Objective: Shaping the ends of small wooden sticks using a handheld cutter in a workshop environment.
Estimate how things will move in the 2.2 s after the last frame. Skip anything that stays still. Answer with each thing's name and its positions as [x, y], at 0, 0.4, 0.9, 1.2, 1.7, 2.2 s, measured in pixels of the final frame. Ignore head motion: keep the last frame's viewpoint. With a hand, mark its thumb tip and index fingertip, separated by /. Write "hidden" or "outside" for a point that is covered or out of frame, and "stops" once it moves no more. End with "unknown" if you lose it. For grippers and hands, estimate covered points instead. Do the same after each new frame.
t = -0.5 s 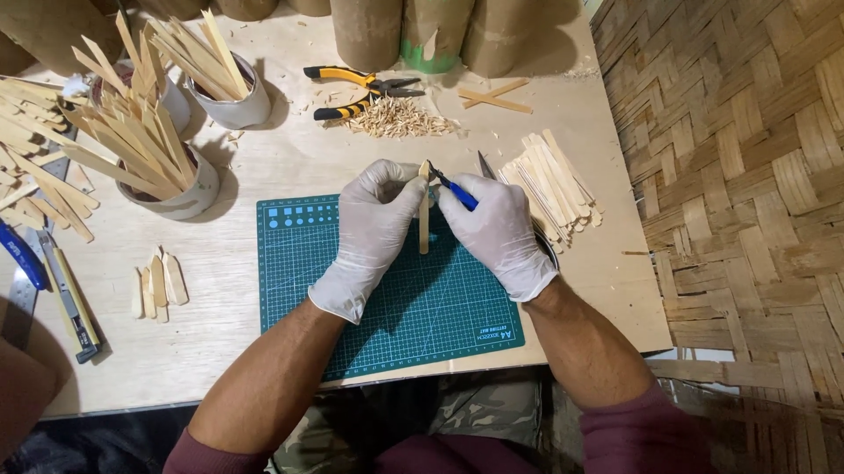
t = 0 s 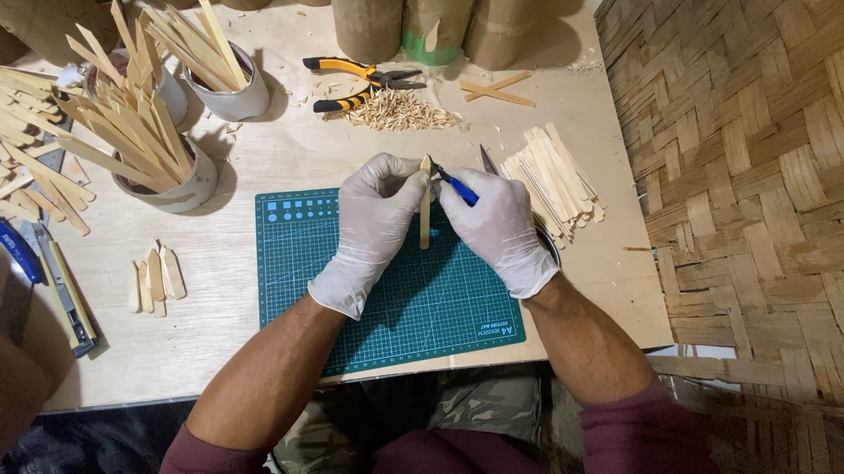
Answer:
right hand: [429, 181]/[442, 181] [433, 183]/[445, 183] [432, 184]/[444, 189] [431, 183]/[445, 188] [437, 184]/[454, 195] [442, 184]/[464, 197]

